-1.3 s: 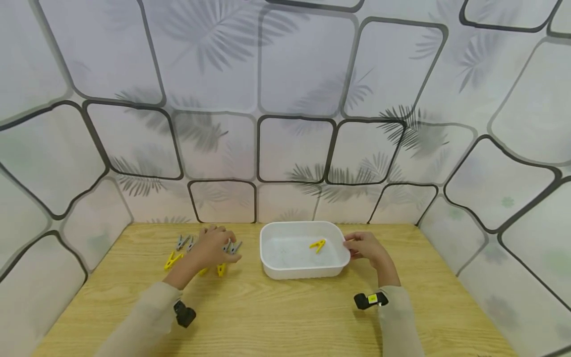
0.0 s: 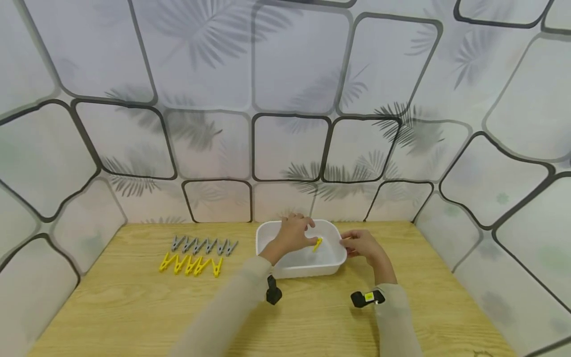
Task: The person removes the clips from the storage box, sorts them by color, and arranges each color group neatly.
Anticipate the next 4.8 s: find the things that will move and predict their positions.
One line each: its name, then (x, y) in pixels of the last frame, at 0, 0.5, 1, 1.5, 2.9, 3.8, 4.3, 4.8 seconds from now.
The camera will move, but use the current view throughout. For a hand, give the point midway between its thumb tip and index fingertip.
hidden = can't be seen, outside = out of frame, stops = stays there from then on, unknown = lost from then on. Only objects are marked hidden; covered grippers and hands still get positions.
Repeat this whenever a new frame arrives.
yellow clothes clip: (317, 244) (317, 244) (316, 241) (318, 244) (315, 244) (306, 233) (280, 222) (253, 222)
left hand: (315, 234) (318, 237) (316, 243) (317, 246) (316, 245) (307, 235) (281, 224) (255, 225)

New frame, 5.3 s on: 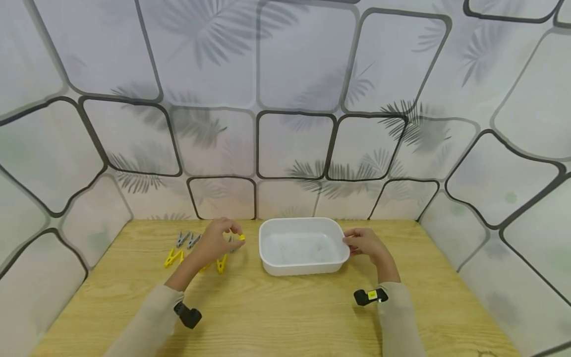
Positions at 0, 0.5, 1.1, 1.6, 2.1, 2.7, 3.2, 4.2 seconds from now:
yellow clothes clip: (241, 237) (236, 251) (234, 254) (233, 254) stops
left hand: (243, 239) (239, 252) (234, 256) (235, 257) (231, 264) (228, 268) (228, 269) (229, 258)

